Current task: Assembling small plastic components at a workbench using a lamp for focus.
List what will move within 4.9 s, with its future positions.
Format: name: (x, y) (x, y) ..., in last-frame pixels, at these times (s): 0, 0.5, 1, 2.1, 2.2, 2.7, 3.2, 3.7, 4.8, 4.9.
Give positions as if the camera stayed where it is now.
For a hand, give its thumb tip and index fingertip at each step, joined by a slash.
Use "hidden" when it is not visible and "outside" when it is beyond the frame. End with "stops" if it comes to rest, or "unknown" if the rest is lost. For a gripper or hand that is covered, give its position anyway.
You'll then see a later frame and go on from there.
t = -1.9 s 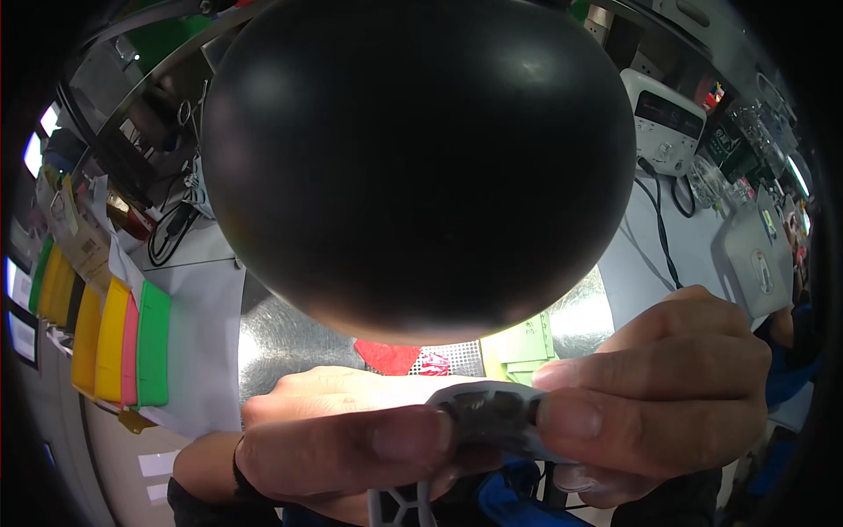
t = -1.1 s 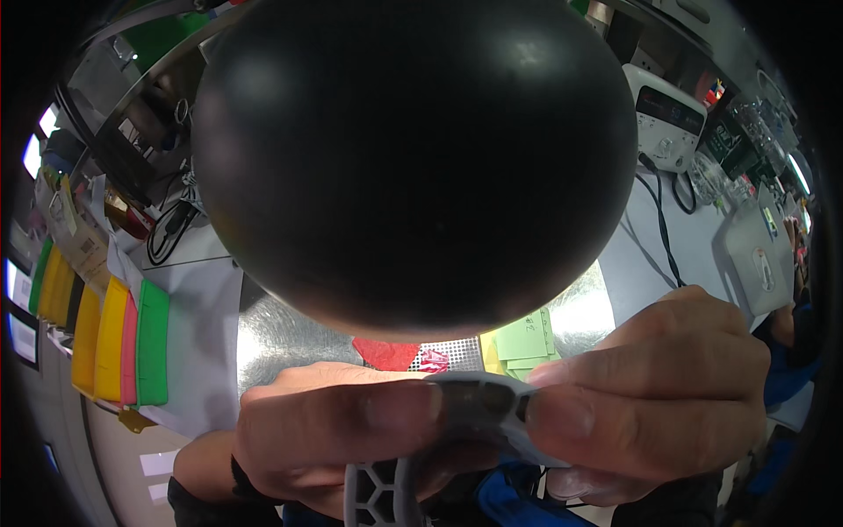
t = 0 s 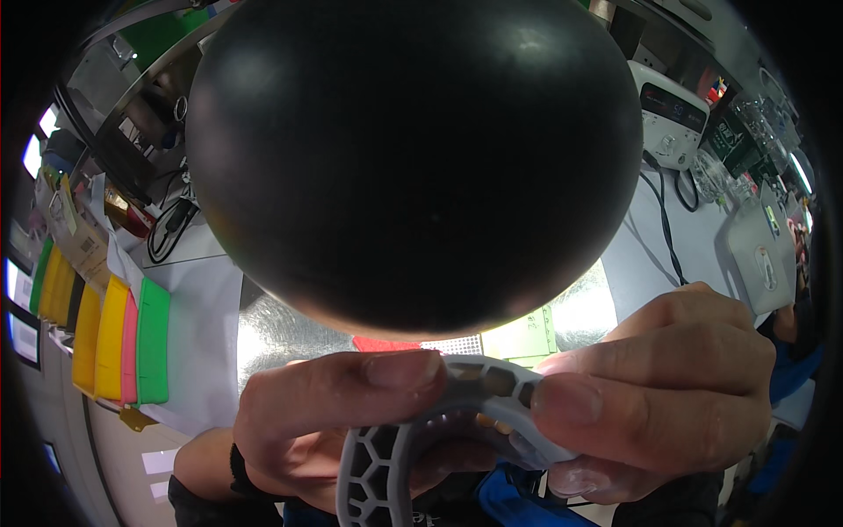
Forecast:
gray honeycomb-backed dental arch model: (454, 385) (455, 390) (579, 326) hidden hidden hidden hidden hidden hidden hidden
gray dental arch model with crown sockets: (487, 435) (479, 432) (462, 410) hidden hidden hidden hidden hidden hidden hidden
small ivory dental crown: hidden hidden (477, 398) hidden hidden hidden hidden hidden (450, 375) (461, 384)
left hand: (438, 441)/(412, 368) (464, 442)/(473, 336) (457, 429)/(434, 381) (410, 307)/(411, 264) (416, 296)/(415, 249) (398, 270)/(410, 242) (380, 277)/(394, 254) (432, 348)/(448, 322) (440, 399)/(462, 367) (442, 401)/(467, 368)
right hand: (528, 466)/(559, 418) (507, 463)/(537, 428) (621, 274)/(626, 257) (432, 279)/(415, 230) (430, 276)/(414, 224) (448, 266)/(433, 198) (477, 301)/(453, 228) (485, 315)/(477, 254) (546, 266)/(535, 228) (534, 206)/(524, 169)

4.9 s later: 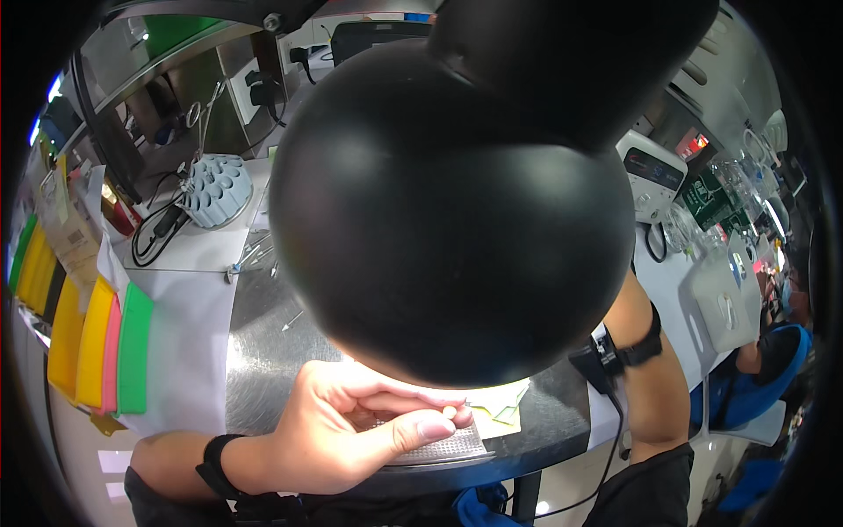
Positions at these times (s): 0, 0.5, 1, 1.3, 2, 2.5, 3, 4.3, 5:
small ivory dental crown: (449, 412) (445, 423) (447, 429) stops
left hand: (434, 427)/(453, 399) (429, 436)/(451, 408) (430, 435)/(445, 415) (433, 429)/(445, 414) (430, 435)/(442, 424) (430, 434)/(444, 419) (428, 434)/(447, 414) (428, 429)/(442, 412) (430, 432)/(448, 406)
right hand: (510, 259)/(503, 224) (527, 249)/(532, 206) (470, 370)/(474, 322) (461, 371)/(466, 318) (458, 389)/(463, 330) (467, 414)/(476, 357) (465, 423)/(473, 365) (474, 411)/(483, 356) (472, 429)/(501, 364)

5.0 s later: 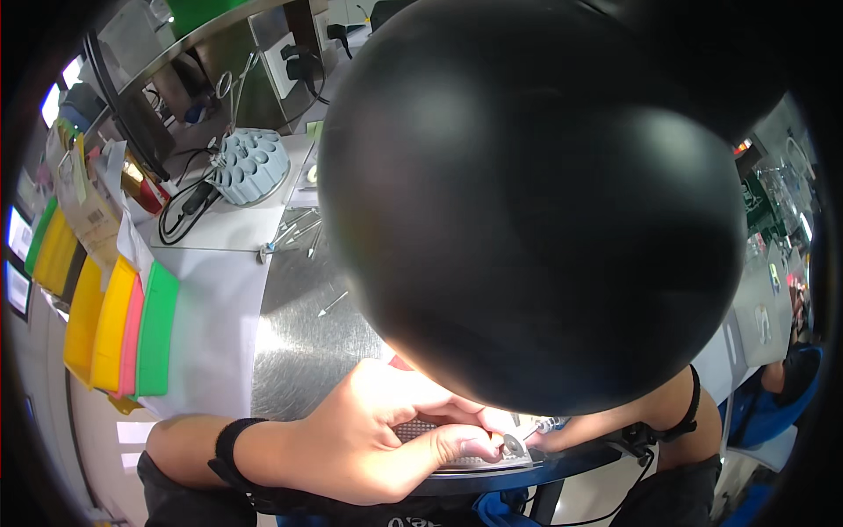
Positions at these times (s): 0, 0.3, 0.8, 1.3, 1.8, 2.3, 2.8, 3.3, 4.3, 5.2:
left hand: (481, 441)/(503, 413) (481, 443)/(503, 421) (481, 445)/(498, 424) (479, 445)/(498, 416) (481, 449)/(505, 416) (480, 449)/(502, 424) (477, 454)/(497, 440) (473, 454)/(498, 430) (454, 387)/(474, 362) (445, 267)/(457, 244)
right hand: (523, 438)/(561, 369) (504, 432)/(564, 365) (517, 433)/(521, 375) (522, 432)/(531, 376) (519, 442)/(559, 377) (523, 424)/(543, 364) (516, 433)/(543, 366) (520, 433)/(556, 364) (564, 320)/(582, 276) (544, 252)/(559, 213)

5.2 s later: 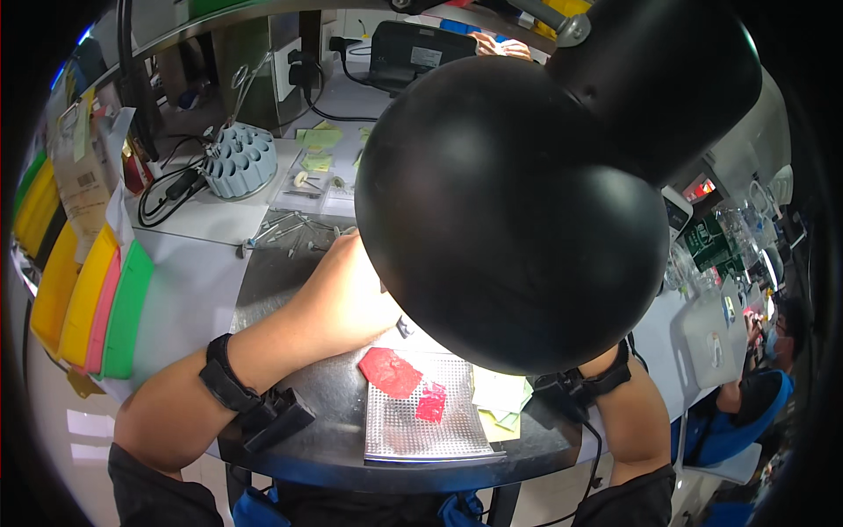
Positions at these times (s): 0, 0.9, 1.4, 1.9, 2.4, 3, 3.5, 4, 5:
left hand: (411, 278)/(423, 258) (409, 323)/(420, 296) (411, 340)/(427, 289) (409, 363)/(424, 316) (416, 345)/(428, 312) (401, 339)/(406, 307) (390, 279)/(404, 250) (397, 282)/(406, 245) (381, 296)/(394, 270)
right hand: (499, 271)/(515, 237) (497, 310)/(509, 273) (489, 310)/(494, 271) (481, 338)/(481, 299) (476, 339)/(481, 301) (488, 329)/(494, 286) (531, 230)/(534, 188) (554, 261)/(548, 234) (515, 274)/(509, 230)

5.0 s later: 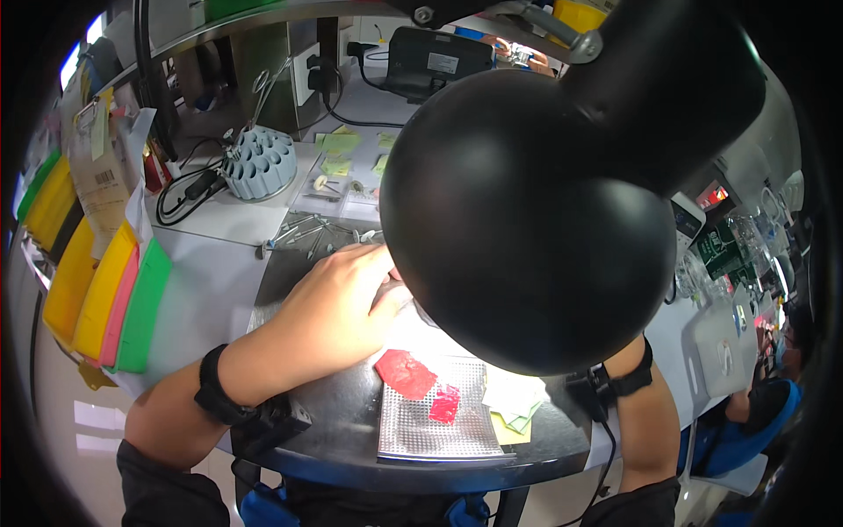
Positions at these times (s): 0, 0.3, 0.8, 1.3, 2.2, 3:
large red articulating paper: (406, 374) (406, 374) (406, 374) (406, 374) (406, 374) (418, 339)
left hand: (401, 300)/(414, 274) (424, 327)/(435, 278) (432, 329)/(427, 301) (440, 345)/(458, 299) (443, 317)/(446, 267) (412, 325)/(409, 307)
right hand: (532, 281)/(527, 238) (516, 300)/(508, 255) (499, 322)/(486, 281) (505, 334)/(490, 296) (517, 322)/(509, 286) (482, 353)/(477, 309)

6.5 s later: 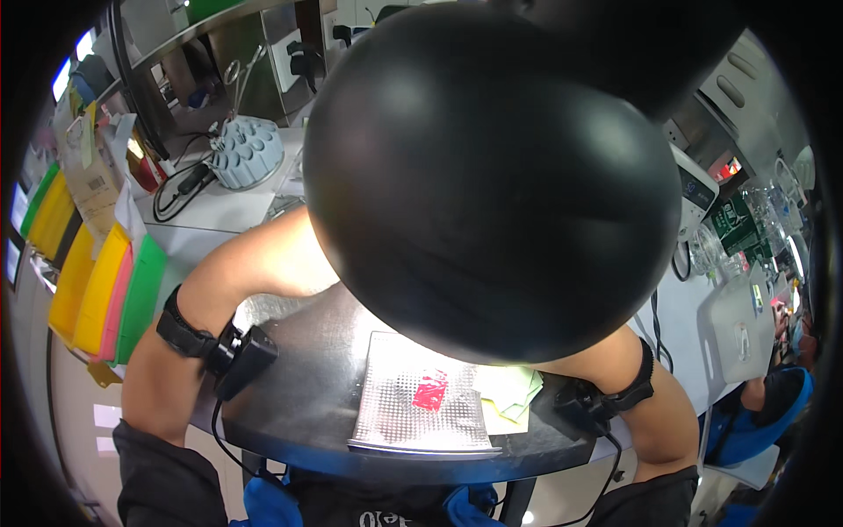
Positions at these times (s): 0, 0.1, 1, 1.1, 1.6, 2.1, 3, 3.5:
left hand: (392, 284)/(419, 257) (389, 274)/(414, 259) (432, 312)/(444, 267) (438, 313)/(457, 262) (424, 346)/(435, 336) (420, 360)/(443, 335) (435, 404)/(452, 373) (431, 408)/(440, 382)

